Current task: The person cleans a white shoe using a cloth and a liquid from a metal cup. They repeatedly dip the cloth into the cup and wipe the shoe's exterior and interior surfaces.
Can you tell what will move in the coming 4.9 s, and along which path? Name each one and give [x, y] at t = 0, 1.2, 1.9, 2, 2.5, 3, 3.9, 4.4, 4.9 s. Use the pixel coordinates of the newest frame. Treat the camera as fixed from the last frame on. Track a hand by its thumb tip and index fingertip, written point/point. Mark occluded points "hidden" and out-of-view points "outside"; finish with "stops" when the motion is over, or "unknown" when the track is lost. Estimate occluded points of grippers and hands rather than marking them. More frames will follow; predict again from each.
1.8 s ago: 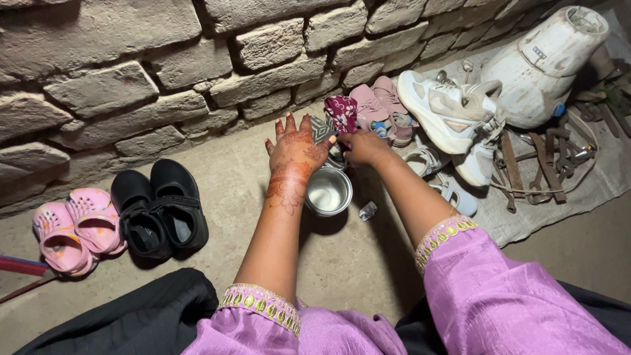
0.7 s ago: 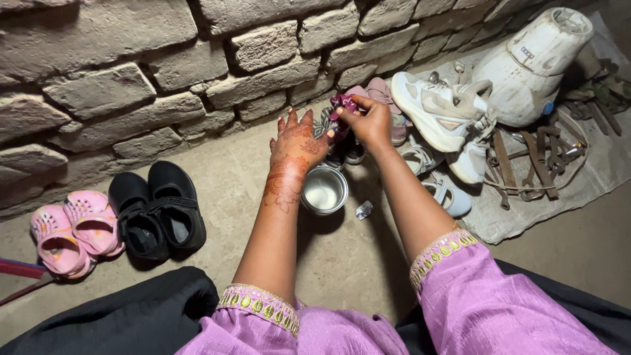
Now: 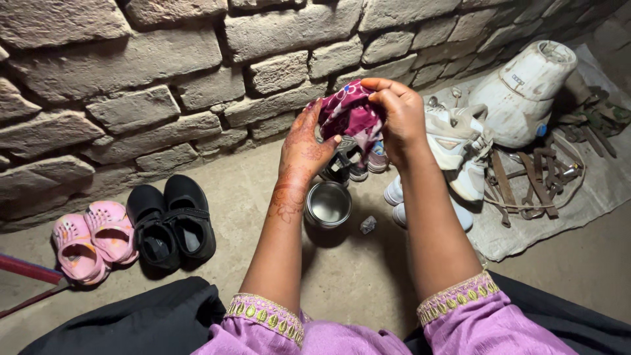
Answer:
maroon floral cloth: [351, 113] [321, 111] [394, 116] [409, 125] [417, 149] [423, 173] [424, 221] [413, 240] [411, 240]
left hand: [338, 140]/[317, 101] [267, 104]/[268, 93] [355, 142]/[354, 129] [372, 150]/[366, 140] [388, 176]/[383, 136] [382, 143]/[372, 124] [400, 171]/[389, 153] [404, 189]/[394, 169] [412, 197]/[404, 172]
right hand: [374, 98]/[363, 85] [366, 98]/[358, 104] [492, 54]/[466, 63] [500, 54]/[473, 63] [469, 68]/[454, 79] [467, 92]/[457, 100] [431, 164]/[428, 170] [439, 195]/[440, 197] [428, 200]/[436, 204]

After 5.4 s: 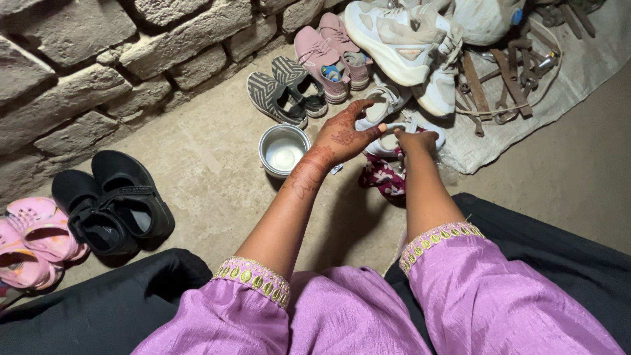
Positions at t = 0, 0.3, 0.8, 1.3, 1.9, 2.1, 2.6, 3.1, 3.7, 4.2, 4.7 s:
maroon floral cloth: [385, 178] [387, 179] [390, 170] [393, 146] [386, 106] [375, 102] [355, 43] [346, 67] [286, 42] [257, 124] [243, 127]
white strap shoe: [396, 138] [395, 140] [387, 122] [373, 108] [332, 58] [300, 47] outside outside outside outside outside
left hand: [384, 130]/[372, 101] [380, 126]/[367, 98] [371, 113]/[356, 89] [348, 96]/[335, 82] [322, 69]/[324, 73] [308, 57]/[326, 62] [320, 65]/[323, 53] [258, 28]/[285, 31] outside outside outside
right hand: [395, 133]/[430, 140] [399, 139]/[434, 140] [409, 111]/[424, 108] [396, 89]/[397, 87] [366, 67]/[363, 40] [357, 60]/[355, 28] [329, 53]/[336, 14] outside outside [264, 1]/outside outside

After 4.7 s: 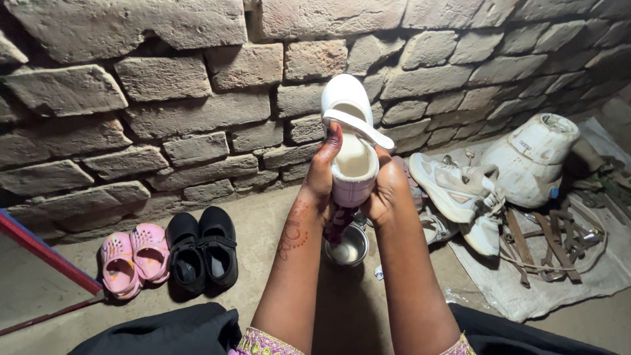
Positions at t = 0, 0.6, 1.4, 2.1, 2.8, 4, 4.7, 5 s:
maroon floral cloth: [339, 219] [334, 216] [338, 210] [417, 198] [387, 248] [370, 260] stops
white strap shoe: [350, 140] [342, 138] [340, 130] [349, 138] [348, 148] stops
left hand: [335, 126]/[357, 125] [325, 124]/[345, 121] [318, 119]/[350, 121] [325, 119]/[357, 125] [323, 121]/[347, 121] stops
right hand: [367, 139]/[351, 135] [358, 138]/[343, 131] [366, 133]/[354, 120] [462, 119]/[460, 108] [366, 204]/[364, 211] [341, 240]/[343, 235] [341, 239]/[352, 237] [346, 232]/[343, 224]

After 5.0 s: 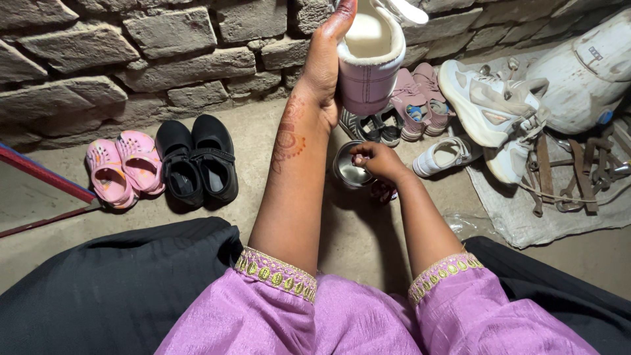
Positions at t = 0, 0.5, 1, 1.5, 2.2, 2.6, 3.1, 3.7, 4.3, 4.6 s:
left hand: outside/[377, 9] [343, 3]/[372, 15] outside/[371, 10] outside/[371, 9] outside/[373, 8] outside/[375, 11] outside/[379, 16] outside/[385, 20] stops
right hand: [355, 161]/[352, 152] [362, 155]/[364, 157] [360, 156]/[363, 156] [355, 163]/[355, 152] [361, 151]/[365, 151] [365, 151]/[368, 152] [367, 144]/[364, 154] [367, 157]/[362, 151] [369, 141]/[368, 151] [368, 140]/[368, 150]

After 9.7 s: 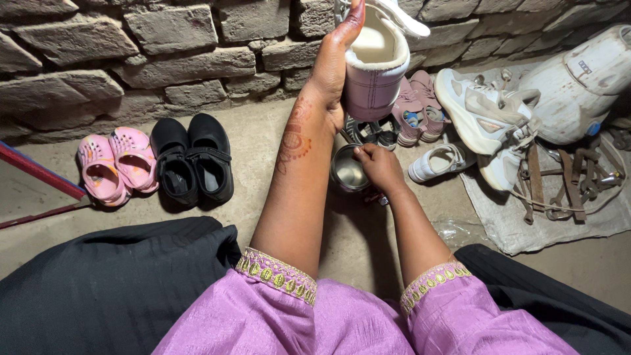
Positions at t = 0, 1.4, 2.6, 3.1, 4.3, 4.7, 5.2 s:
right hand: [356, 150]/[358, 153] [357, 157]/[360, 167] [351, 164]/[350, 154] [350, 162]/[353, 160] [354, 159]/[357, 168] [354, 160]/[357, 168] [348, 160]/[352, 164]

